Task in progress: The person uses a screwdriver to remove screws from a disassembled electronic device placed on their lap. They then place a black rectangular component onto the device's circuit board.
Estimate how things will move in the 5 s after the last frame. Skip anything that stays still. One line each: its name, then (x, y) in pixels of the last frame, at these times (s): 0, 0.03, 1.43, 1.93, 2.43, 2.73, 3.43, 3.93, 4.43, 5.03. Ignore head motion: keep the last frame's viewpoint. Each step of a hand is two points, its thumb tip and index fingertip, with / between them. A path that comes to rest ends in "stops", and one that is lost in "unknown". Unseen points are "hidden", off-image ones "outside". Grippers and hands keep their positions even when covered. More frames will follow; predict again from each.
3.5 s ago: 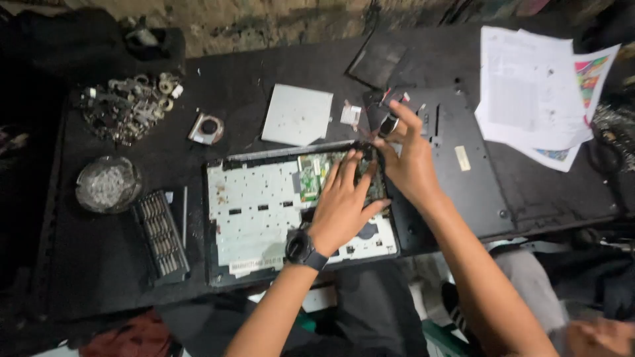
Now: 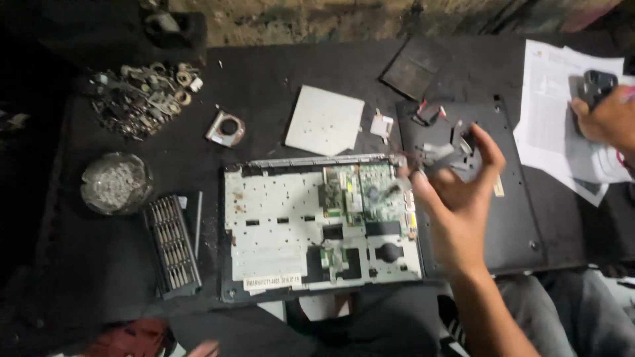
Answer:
black and white screwdriver: (443, 159) (448, 171) (488, 329) (430, 340) (424, 312) (481, 307) (460, 310) (448, 296) (449, 243) (380, 207)
right hand: (414, 176)/(468, 131) (422, 191)/(477, 145) (461, 316)/(526, 325) (395, 347)/(404, 311) (438, 324)/(404, 298) (446, 308)/(531, 298) (494, 308)/(427, 299) (483, 282)/(411, 279) (408, 257)/(478, 234) (361, 220)/(398, 198)

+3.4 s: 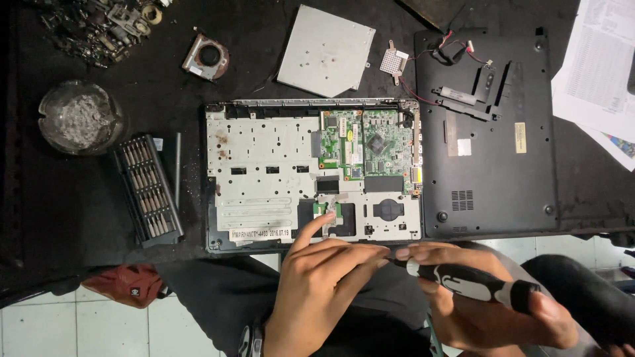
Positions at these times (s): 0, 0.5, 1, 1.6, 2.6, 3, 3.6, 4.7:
black and white screwdriver: (464, 281) (452, 262) (463, 205) (383, 158) (400, 146) (398, 147) (396, 157) (381, 167)
left hand: (380, 259)/(383, 251) (373, 245)/(381, 242) (348, 222)/(359, 197) (331, 166)/(333, 139) (345, 178)/(342, 171) (343, 178)/(339, 173) (339, 179)/(338, 171) (330, 167)/(330, 159)
right hand: (508, 283)/(428, 265) (497, 251)/(411, 241) (410, 218)/(504, 196) (360, 173)/(406, 148) (376, 157)/(431, 120) (377, 158)/(421, 131) (375, 166)/(424, 144) (360, 174)/(399, 163)

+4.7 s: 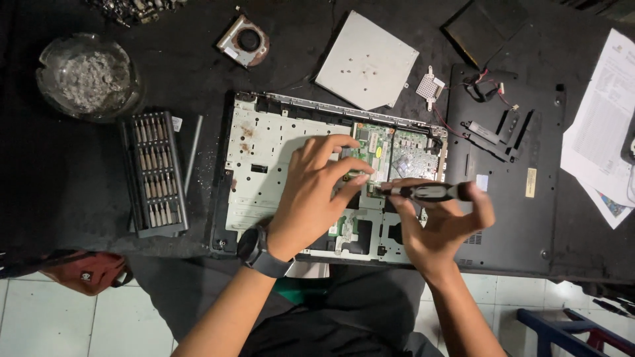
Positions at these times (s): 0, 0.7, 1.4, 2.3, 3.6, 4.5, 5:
black and white screwdriver: (429, 192) (427, 201) (432, 203) (432, 204) (439, 207) (448, 203) (420, 194)
left hand: (365, 181)/(366, 173) (377, 199)/(370, 186) (374, 194)/(376, 183) (366, 192)/(368, 188) (369, 187)/(373, 185) (371, 186)/(373, 180) (358, 171)/(366, 164)
right hand: (398, 195)/(458, 194) (412, 204)/(462, 208) (415, 203)/(469, 207) (413, 203)/(470, 206) (401, 201)/(484, 210) (400, 194)/(493, 208) (397, 201)/(453, 181)

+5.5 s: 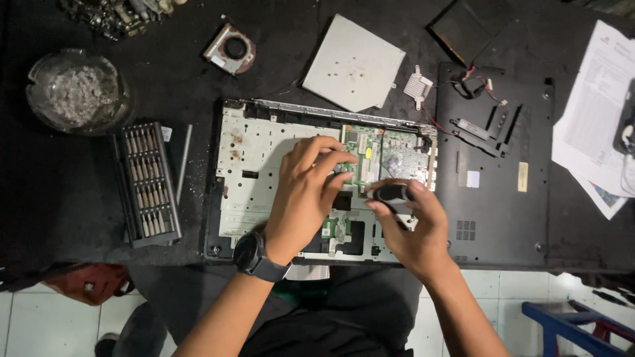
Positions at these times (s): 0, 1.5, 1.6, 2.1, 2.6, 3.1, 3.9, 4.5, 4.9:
right hand: (374, 204)/(414, 171) (377, 212)/(399, 190) (377, 210)/(402, 187) (376, 208)/(403, 183) (375, 209)/(401, 178) (373, 207)/(403, 173) (369, 205)/(396, 174) (366, 208)/(400, 176) (372, 204)/(404, 175)

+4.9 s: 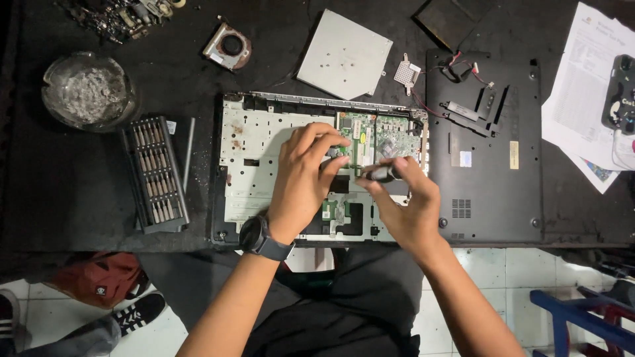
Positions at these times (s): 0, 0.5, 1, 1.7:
black and white screwdriver: (382, 174) (380, 170) (359, 172) (408, 328)
left hand: (347, 159)/(347, 146) (350, 157)/(350, 147) (360, 157)/(357, 148) (361, 163)/(364, 154)
right hand: (367, 182)/(394, 149) (366, 180)/(387, 152) (365, 186)/(359, 162) (401, 331)/(384, 291)

